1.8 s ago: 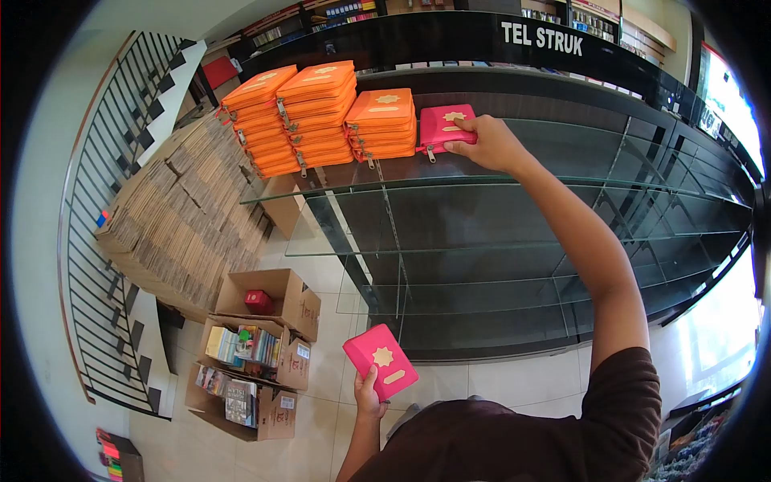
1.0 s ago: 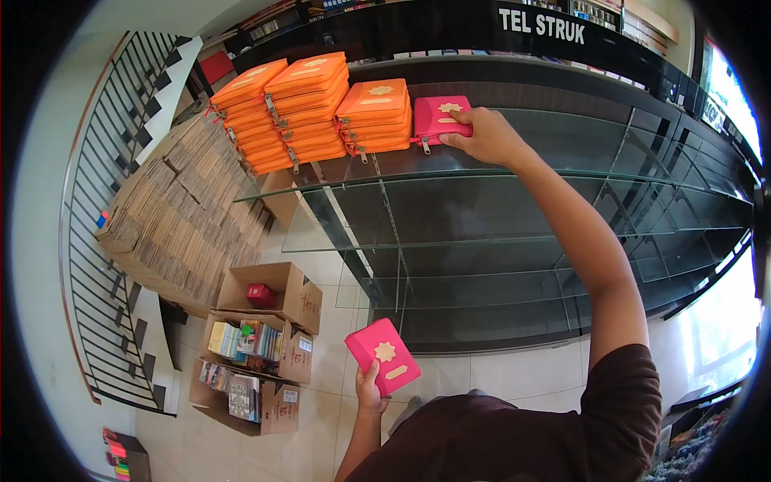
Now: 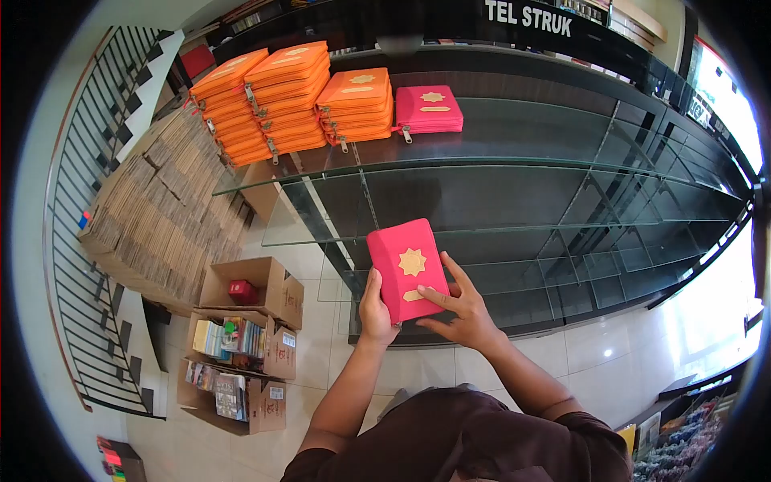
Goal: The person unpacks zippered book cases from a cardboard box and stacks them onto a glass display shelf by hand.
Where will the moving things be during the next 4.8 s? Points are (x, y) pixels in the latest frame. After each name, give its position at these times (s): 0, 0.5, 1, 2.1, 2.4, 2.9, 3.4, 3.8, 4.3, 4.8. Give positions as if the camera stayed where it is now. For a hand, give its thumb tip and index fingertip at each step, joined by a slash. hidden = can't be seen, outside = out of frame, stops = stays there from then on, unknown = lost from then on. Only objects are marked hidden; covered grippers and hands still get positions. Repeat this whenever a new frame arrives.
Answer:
pink zippered book case: (408, 269) (440, 248) (438, 80) (424, 91) (426, 91) (425, 92) (428, 100) (428, 100) (428, 100) hidden
left hand: (372, 273)/(393, 261) (390, 284)/(404, 245) (383, 326)/(380, 291) (368, 418)/(359, 414) (367, 414)/(366, 414) (366, 411)/(364, 417) (362, 422)/(362, 432) (362, 437)/(362, 437) (282, 429)/(286, 433) (249, 362)/(250, 363)
right hand: (423, 322)/(420, 289) (450, 308)/(465, 270) (448, 117)/(456, 82) (431, 117)/(439, 89) (434, 117)/(442, 89) (437, 123)/(442, 89) (424, 302)/(426, 298) (384, 402)/(385, 396) (286, 381)/(281, 377) (258, 327)/(259, 327)

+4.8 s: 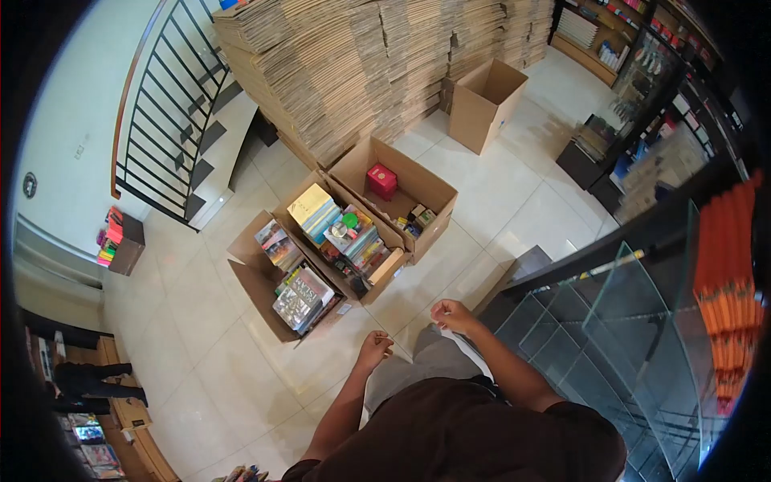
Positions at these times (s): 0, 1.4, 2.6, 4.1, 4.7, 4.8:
left hand: (390, 341)/(386, 336) (345, 281)/(332, 286) (341, 291)/(338, 301) (366, 291)/(357, 290) (418, 261)/(423, 268) (417, 266)/(421, 271)
right hand: (434, 316)/(434, 314) (397, 240)/(401, 233) (394, 244)/(399, 242) (437, 224)/(456, 224) (449, 238)/(452, 239) (452, 244)/(454, 244)

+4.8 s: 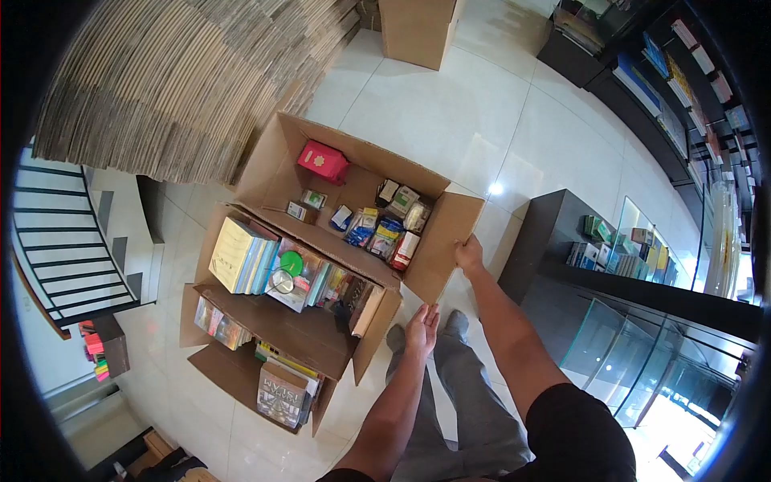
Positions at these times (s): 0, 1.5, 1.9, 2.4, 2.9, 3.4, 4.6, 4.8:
open cardboard box with small packages: (353, 202) (425, 230) (444, 232) (483, 267) (473, 287) (458, 298) (459, 292) (459, 291)
left hand: (419, 305)/(427, 304) (416, 284)/(405, 274) (413, 268)/(409, 257) (430, 268)/(430, 252) (410, 295)/(411, 286) (391, 312)/(393, 296) (433, 384)/(427, 378) (432, 385)/(427, 379)
right hand: (458, 240)/(461, 237) (521, 251)/(522, 247) (517, 301)/(518, 303) (483, 361)/(488, 360) (482, 374)/(488, 373) (465, 389)/(471, 386) (481, 259)/(476, 258) (481, 259)/(475, 257)

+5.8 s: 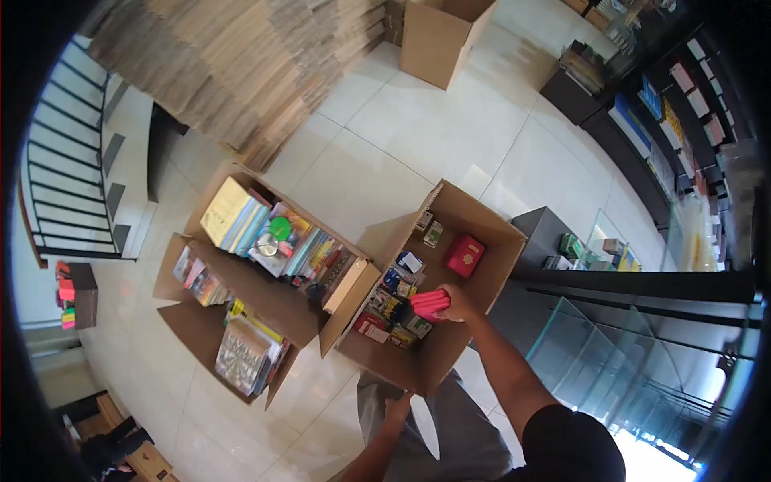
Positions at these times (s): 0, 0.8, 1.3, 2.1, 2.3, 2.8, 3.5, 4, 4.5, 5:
pink zippered book case: (430, 298) outside outside hidden hidden hidden hidden hidden hidden hidden
pink zippered book case: (430, 307) outside outside outside outside outside outside outside outside hidden
left hand: (411, 389)/(393, 398) outside outside outside outside outside outside outside outside unknown
right hand: (434, 316)/(435, 292) outside outside outside unknown

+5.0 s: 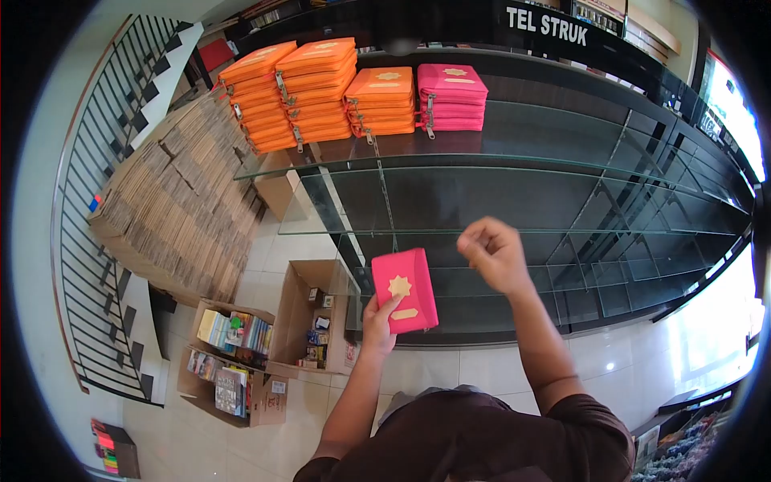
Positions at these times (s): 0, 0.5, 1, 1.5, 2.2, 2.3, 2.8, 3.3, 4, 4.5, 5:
pink zippered book case: (405, 290) (418, 276) (436, 287) (418, 299) (468, 63) (460, 56) (450, 63) (450, 66) (456, 70) stops
left hand: (396, 298)/(396, 286) (414, 285)/(415, 274) (412, 291)/(413, 280) (394, 288)/(402, 282) (382, 320)/(380, 304) (374, 324)/(371, 308) (367, 330)/(363, 315) (376, 328)/(372, 314) (376, 349)/(377, 366) (388, 470)/(387, 474) (326, 448)/(327, 448)
right hand: (463, 242)/(464, 236) (423, 321)/(447, 263) (435, 315)/(426, 302) (444, 312)/(441, 293) (501, 61)/(491, 60) (485, 48)/(477, 51) (462, 60)/(466, 67) (466, 80)/(470, 73) (428, 312)/(420, 296) (422, 415)/(417, 408) (390, 379)/(394, 377)

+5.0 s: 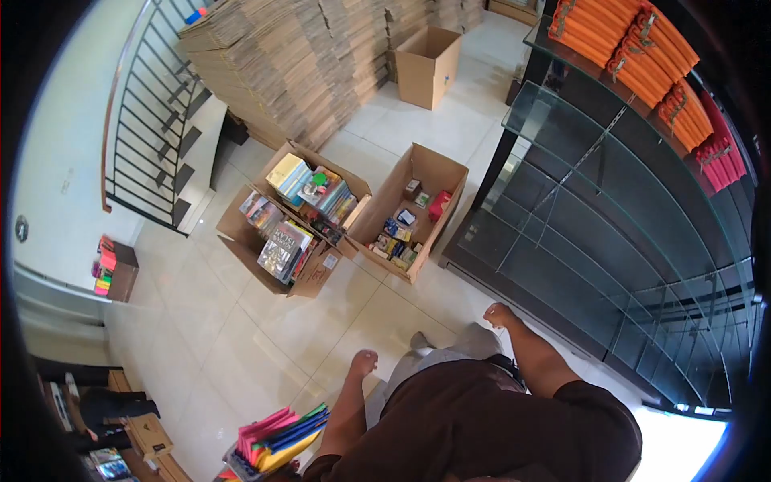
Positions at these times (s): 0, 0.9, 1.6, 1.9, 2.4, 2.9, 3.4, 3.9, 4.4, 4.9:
pair of pink zippered book cases: (441, 204) (441, 204) (441, 204) (443, 201) (443, 201) (424, 206) (393, 217) (363, 198) (354, 199) (379, 181)
left hand: (376, 361)/(375, 360) (378, 281)/(376, 284) (383, 269)/(381, 272) (382, 254)/(382, 256) (380, 255)/(381, 252) (380, 252)/(381, 251) (375, 239)/(375, 239) (350, 182)/(368, 185) (333, 191)/(358, 197) (368, 176)/(386, 177)
right hand: (481, 320)/(484, 319) (412, 229)/(414, 229) (427, 210)/(425, 206) (431, 211)/(429, 210) (434, 210)/(432, 211) (425, 207)/(420, 204) (390, 221)/(397, 214) (371, 189)/(374, 196) (355, 174)/(366, 185) (376, 201)/(397, 165)

